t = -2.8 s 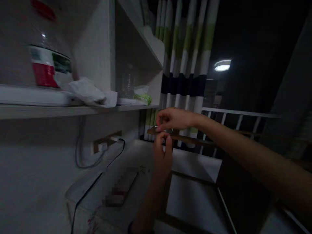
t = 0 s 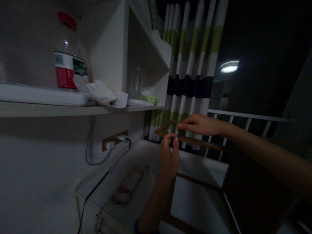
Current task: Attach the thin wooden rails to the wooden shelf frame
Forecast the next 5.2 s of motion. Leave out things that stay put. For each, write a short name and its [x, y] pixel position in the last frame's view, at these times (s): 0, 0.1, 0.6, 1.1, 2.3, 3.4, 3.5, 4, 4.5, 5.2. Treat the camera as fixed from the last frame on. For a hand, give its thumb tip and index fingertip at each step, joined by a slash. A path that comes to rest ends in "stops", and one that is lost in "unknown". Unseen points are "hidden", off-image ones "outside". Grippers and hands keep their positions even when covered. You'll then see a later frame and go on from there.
small metal hex key: [178, 131] [178, 131] [179, 132] [167, 131] [175, 130] [175, 130] [176, 130] [190, 135] [169, 131] [180, 131]
right hand: [177, 127]/[188, 135] [181, 128]/[192, 137] [181, 133]/[190, 142] [166, 125]/[173, 137] [170, 119]/[174, 131] [168, 120]/[168, 133] [169, 121]/[169, 131] [185, 126]/[189, 136] [169, 117]/[171, 135] [183, 125]/[184, 135]

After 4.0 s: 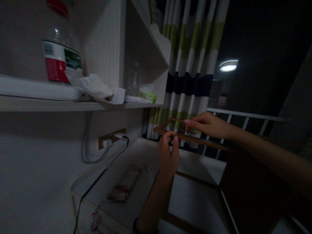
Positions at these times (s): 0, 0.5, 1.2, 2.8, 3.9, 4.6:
small metal hex key: [190, 133] [168, 129] [180, 129] [179, 130] [179, 131] [169, 127]
right hand: [185, 123]/[189, 134] [168, 114]/[170, 133] [183, 122]/[183, 133] [178, 117]/[183, 135] [177, 120]/[184, 136] [170, 119]/[176, 128]

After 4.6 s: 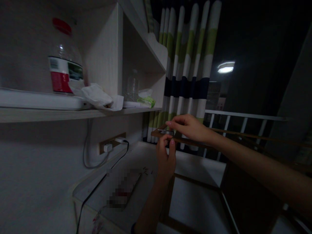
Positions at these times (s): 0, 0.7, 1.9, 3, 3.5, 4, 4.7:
right hand: [166, 123]/[172, 132] [170, 129]/[168, 131] [166, 127]/[167, 132] [168, 129]/[169, 131] [172, 132]/[169, 131] [175, 135]/[169, 133] [164, 131]/[168, 132]

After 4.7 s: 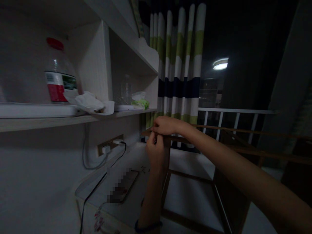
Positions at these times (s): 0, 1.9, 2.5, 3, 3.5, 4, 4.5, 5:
small metal hex key: hidden hidden hidden [159, 131] [162, 131] [161, 130] [161, 131] [162, 124]

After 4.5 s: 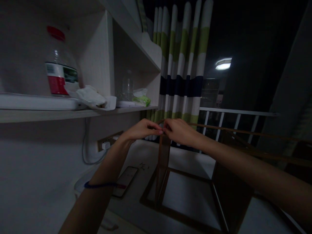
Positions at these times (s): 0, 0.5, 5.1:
small metal hex key: [163, 129] [164, 122] hidden
left hand: [162, 134]/[163, 134] [163, 133]/[163, 135] [169, 118]/[171, 118]
right hand: [165, 129]/[165, 130] [167, 120]/[166, 121] [177, 121]/[174, 121]

